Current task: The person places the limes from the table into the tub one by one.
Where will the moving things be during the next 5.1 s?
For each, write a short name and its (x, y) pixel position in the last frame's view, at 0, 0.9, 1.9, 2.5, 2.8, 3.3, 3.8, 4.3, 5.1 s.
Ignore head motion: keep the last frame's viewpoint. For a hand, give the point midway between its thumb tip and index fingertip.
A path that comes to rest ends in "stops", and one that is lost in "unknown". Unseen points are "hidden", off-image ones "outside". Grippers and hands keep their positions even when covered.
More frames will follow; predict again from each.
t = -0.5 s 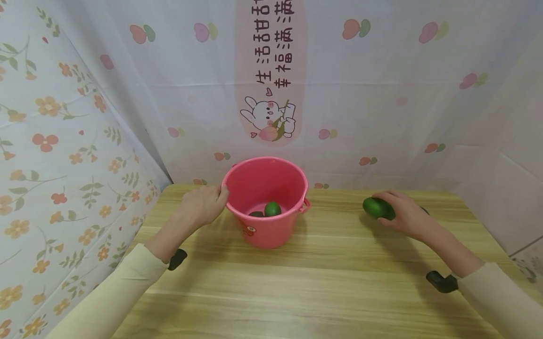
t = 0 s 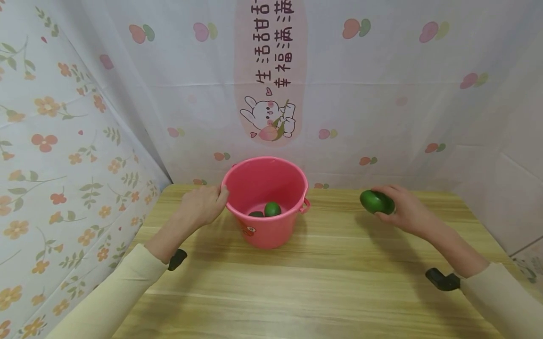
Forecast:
green lime: (377, 202) (368, 196) (361, 191) (352, 187) (346, 184) (338, 180) (332, 177) (324, 175) (309, 172)
right hand: (378, 204) (369, 197) (366, 193) (356, 189) (349, 186) (342, 182) (336, 179) (327, 178) (311, 176)

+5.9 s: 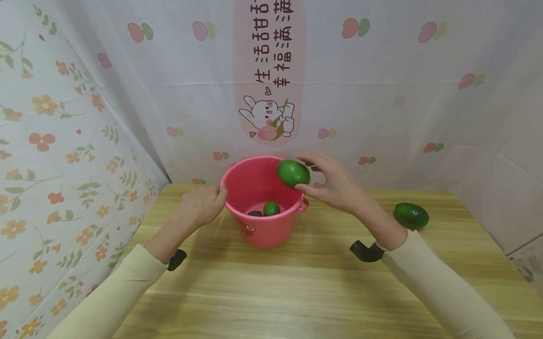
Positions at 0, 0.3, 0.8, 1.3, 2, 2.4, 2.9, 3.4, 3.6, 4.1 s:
green lime: (294, 173) (270, 210) stops
right hand: (299, 175) (309, 175) (339, 180) (361, 190) (381, 201) (387, 204) (401, 206) (409, 208) (411, 210) (412, 213)

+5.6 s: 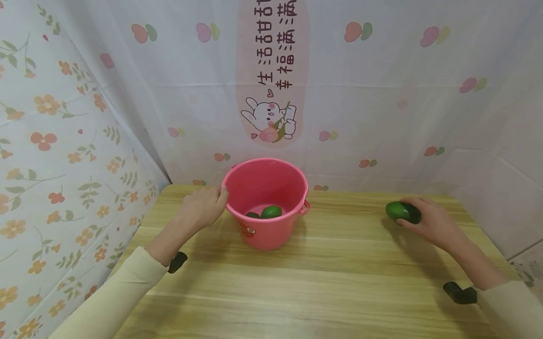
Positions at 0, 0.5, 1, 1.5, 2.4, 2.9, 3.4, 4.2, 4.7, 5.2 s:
green lime: (403, 212) (397, 210) (395, 208) (391, 205) (383, 204) (382, 203) (378, 201) (370, 196) (364, 194) (359, 190)
right hand: (404, 213) (399, 211) (397, 210) (393, 208) (386, 205) (384, 205) (380, 203) (373, 198) (367, 196) (361, 193)

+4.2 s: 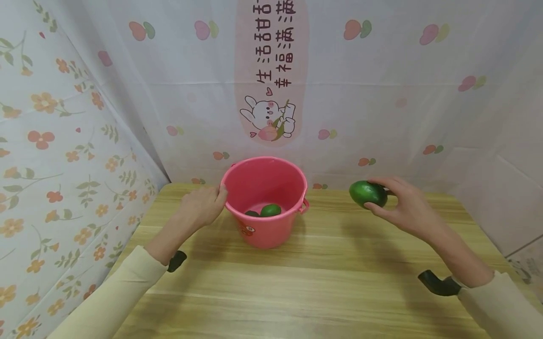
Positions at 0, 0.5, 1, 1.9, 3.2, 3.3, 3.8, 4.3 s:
green lime: (368, 194) (363, 192) (357, 189) (347, 185) (308, 177) (305, 177) (295, 177) (275, 192)
right hand: (371, 196) (366, 194) (360, 192) (349, 189) (308, 181) (306, 180) (296, 180) unknown

